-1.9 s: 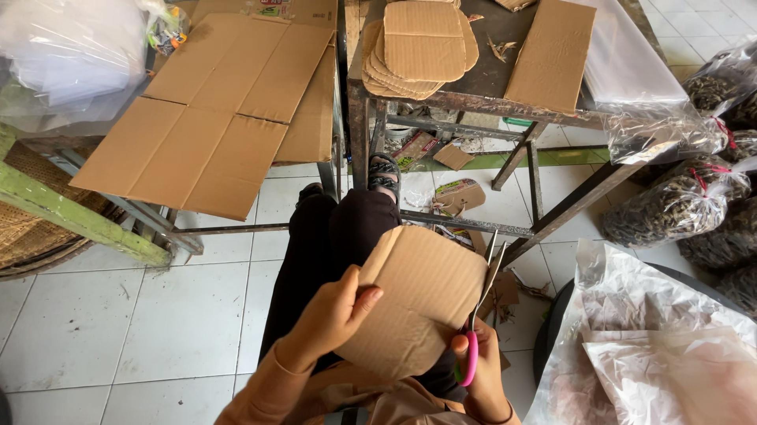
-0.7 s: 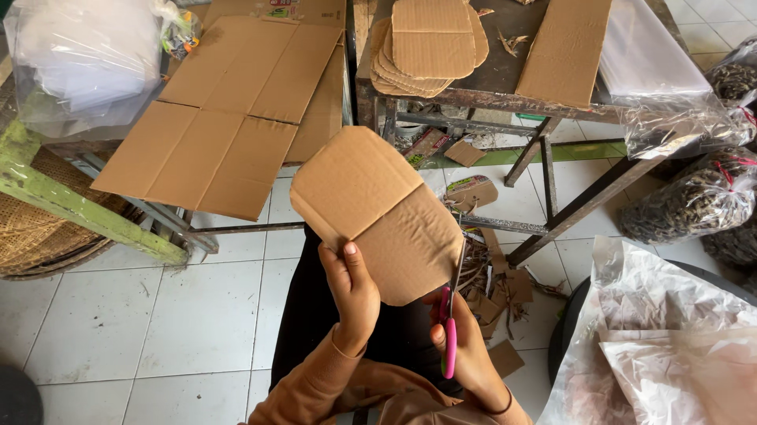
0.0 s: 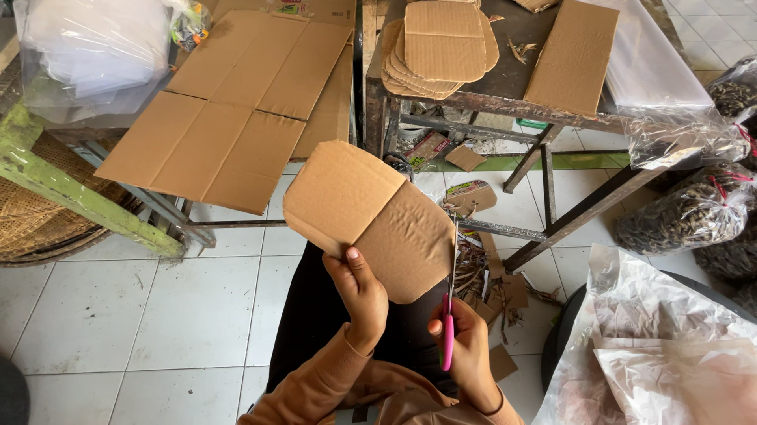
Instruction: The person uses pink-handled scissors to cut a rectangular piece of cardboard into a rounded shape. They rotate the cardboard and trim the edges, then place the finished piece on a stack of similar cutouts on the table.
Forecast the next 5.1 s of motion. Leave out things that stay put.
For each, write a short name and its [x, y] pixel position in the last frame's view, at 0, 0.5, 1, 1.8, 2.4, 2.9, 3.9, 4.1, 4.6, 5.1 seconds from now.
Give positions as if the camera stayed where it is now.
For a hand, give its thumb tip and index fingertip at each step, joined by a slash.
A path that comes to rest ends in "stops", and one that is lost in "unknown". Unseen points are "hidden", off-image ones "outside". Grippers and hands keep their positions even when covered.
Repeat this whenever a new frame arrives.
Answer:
pink-handled scissors: [450, 295] [460, 298] [462, 304] [459, 314] [462, 328] [464, 321] [463, 319] [472, 321] [478, 320] [486, 313]
rounded cardboard piece: [370, 221] [380, 227] [386, 227] [402, 248] [413, 270] [411, 276] [411, 285] [420, 296] [425, 302] [428, 310]
left hand: [353, 253]/[356, 247] [363, 257]/[362, 250] [363, 250]/[359, 246] [370, 255]/[362, 253] [378, 274]/[368, 268] [377, 278]/[362, 276] [382, 291]/[366, 290] [389, 298]/[368, 301] [393, 305]/[378, 290] [397, 311]/[383, 300]
right hand: [429, 320]/[435, 324] [438, 319]/[444, 324] [444, 332]/[447, 328] [443, 337]/[445, 338] [459, 357]/[437, 322] [434, 338]/[434, 316] [458, 346]/[449, 349] [472, 343]/[454, 345] [487, 358]/[459, 338] [486, 342]/[459, 327]

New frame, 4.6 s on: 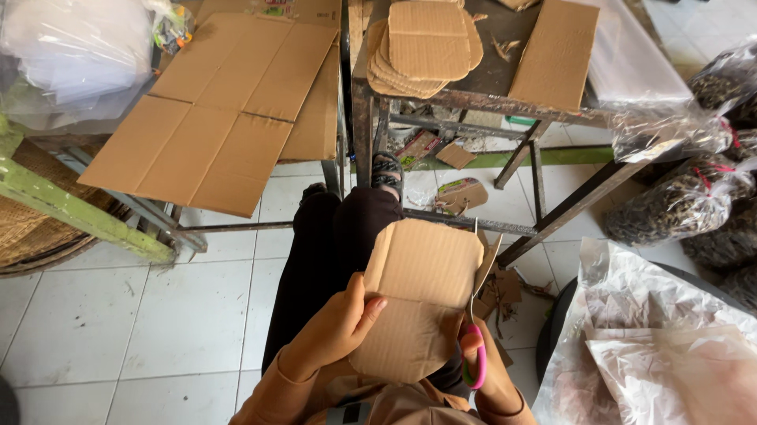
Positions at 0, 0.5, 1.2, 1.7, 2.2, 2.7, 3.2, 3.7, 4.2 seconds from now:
pink-handled scissors: [470, 316] [477, 310] [467, 304] [466, 303] [468, 300] [492, 298] [515, 287] [447, 298] [450, 300]
rounded cardboard piece: [416, 300] [419, 308] [384, 298] [372, 289] [369, 268] [376, 269] [421, 257] [369, 219] [368, 224]
left hand: [384, 304]/[369, 290] [389, 310]/[374, 300] [358, 285]/[340, 276] [352, 268]/[336, 255] [363, 233]/[350, 227] [371, 237]/[362, 238] [365, 206]/[404, 208] [345, 249]/[353, 231] [342, 251]/[355, 235]
right hand: [479, 354]/[451, 336] [477, 338]/[451, 325] [462, 344]/[450, 327] [462, 346]/[457, 323] [454, 330]/[460, 328] [483, 322]/[462, 325] [479, 297]/[478, 289] [422, 318]/[421, 301] [425, 335]/[453, 306]

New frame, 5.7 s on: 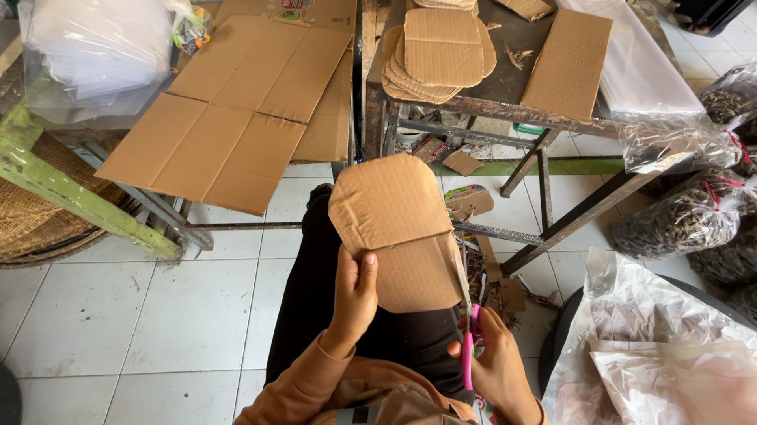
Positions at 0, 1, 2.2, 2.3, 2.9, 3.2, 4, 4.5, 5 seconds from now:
pink-handled scissors: [468, 313] [458, 311] [467, 294] [470, 294] [480, 302] [478, 304] [503, 307] [502, 328] [501, 326]
rounded cardboard piece: [396, 236] [398, 252] [410, 273] [414, 278] [404, 287] [404, 291] [398, 283] [401, 302] [396, 308]
left hand: [370, 254]/[372, 243] [368, 253]/[368, 265] [387, 273]/[377, 278] [390, 277]/[376, 284] [379, 281]/[360, 272] [376, 283]/[354, 270] [385, 273]/[356, 255] [393, 288]/[365, 270] [396, 293]/[367, 272]
right hand: [446, 342]/[468, 329] [432, 344]/[458, 336] [446, 316]/[456, 322] [449, 323]/[458, 318] [452, 336]/[481, 322] [451, 331]/[479, 335] [479, 347]/[494, 317] [486, 371]/[510, 342] [486, 361]/[503, 332]

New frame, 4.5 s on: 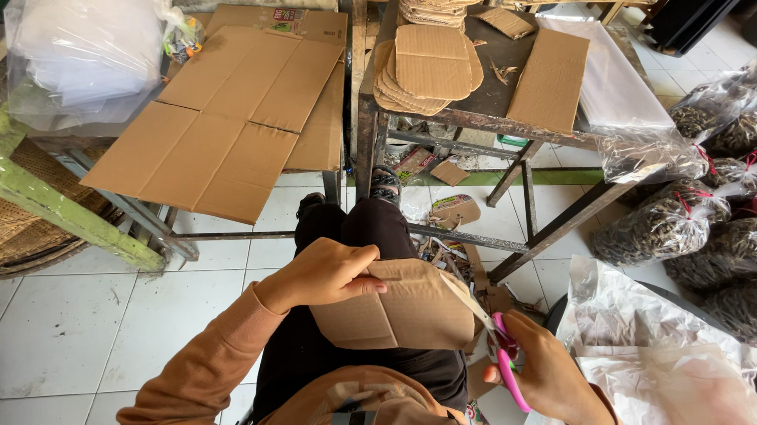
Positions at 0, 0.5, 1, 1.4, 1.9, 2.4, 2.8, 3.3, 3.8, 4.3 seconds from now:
pink-handled scissors: [492, 328] [491, 327] [519, 317] [494, 324] [484, 317] [541, 296] [523, 266] [482, 289] [436, 299] [441, 296]
rounded cardboard piece: [395, 305] [390, 311] [401, 281] [404, 209] [411, 216] [452, 261] [427, 302] [373, 185] [378, 215] [374, 213]
left hand: [386, 291]/[358, 273] [390, 296]/[361, 275] [385, 247]/[364, 247] [390, 243]/[387, 232] [400, 257]/[396, 244] [373, 262]/[387, 255] [363, 300]/[363, 304] [371, 241]/[381, 228] [405, 274]/[404, 265] [408, 276]/[411, 274]
right hand: [478, 371]/[500, 342] [478, 361]/[493, 332] [501, 339]/[493, 334] [479, 341]/[461, 331] [451, 331]/[449, 318] [493, 308]/[498, 296] [484, 299]/[493, 286] [472, 310]/[445, 283] [431, 334]/[409, 307] [438, 327]/[421, 320]

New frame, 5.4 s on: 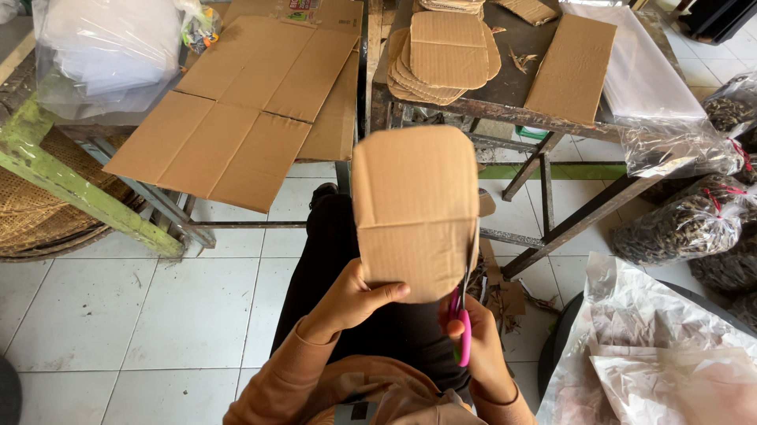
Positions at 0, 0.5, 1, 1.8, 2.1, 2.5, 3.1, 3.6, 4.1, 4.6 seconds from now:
pink-handled scissors: [461, 301] [459, 305] [474, 309] [482, 304] [485, 302] [484, 303] [483, 304] [478, 310] [500, 303] [513, 297]
rounded cardboard piece: [416, 215] [424, 226] [441, 243] [445, 263] [443, 269] [441, 276] [428, 277] [404, 259] [439, 240] [438, 211]
left hand: [406, 290]/[408, 276] [400, 301]/[406, 282] [407, 316]/[412, 300] [405, 330]/[414, 311] [399, 334]/[408, 317] [397, 338]/[390, 330] [369, 327]/[378, 313] [338, 281]/[351, 246] [369, 232]/[371, 206] [371, 205]/[372, 197]
right hand: [454, 328]/[444, 317] [442, 325]/[438, 319] [453, 325]/[442, 312] [473, 326]/[457, 315] [475, 320]/[461, 317] [471, 317]/[460, 323] [477, 333]/[458, 324] [469, 335]/[459, 336] [502, 335]/[466, 321] [505, 319]/[480, 313]

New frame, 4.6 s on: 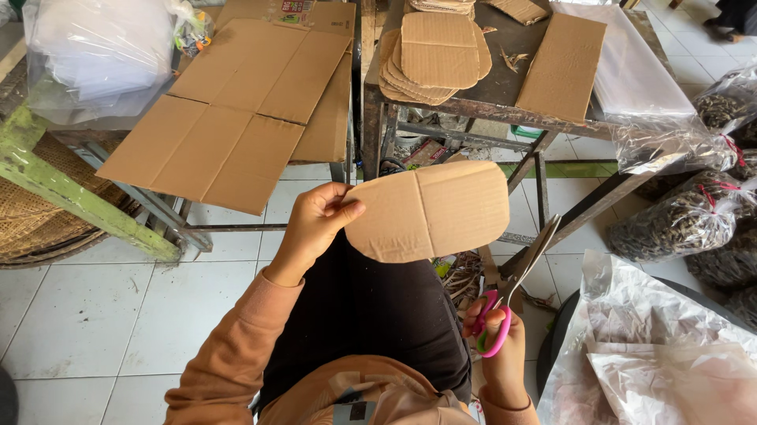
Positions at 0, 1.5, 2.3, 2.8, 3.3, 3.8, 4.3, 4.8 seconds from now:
pink-handled scissors: [506, 295] [535, 313] [468, 311] [414, 317] [414, 314] [397, 311] [396, 320] [394, 321]
rounded cardboard piece: [427, 211] [403, 49] stops
long rectangular cardboard strip: [562, 67] [578, 57] [443, 163] [349, 237] [350, 240] [326, 247] [326, 249] [319, 254]
left hand: [362, 206]/[363, 197] [556, 136]/[588, 82] [318, 202]/[330, 189] [242, 236]/[253, 229] [215, 250]/[251, 232] [371, 274]/[372, 267] [374, 280]/[380, 276] [371, 278]/[375, 280]
right hand: [498, 318]/[474, 312] [519, 324]/[498, 322] [454, 331]/[434, 306] [408, 344]/[396, 336] [408, 336]/[393, 335] [387, 338]/[380, 335] [388, 351]/[377, 337] [384, 346]/[379, 349]

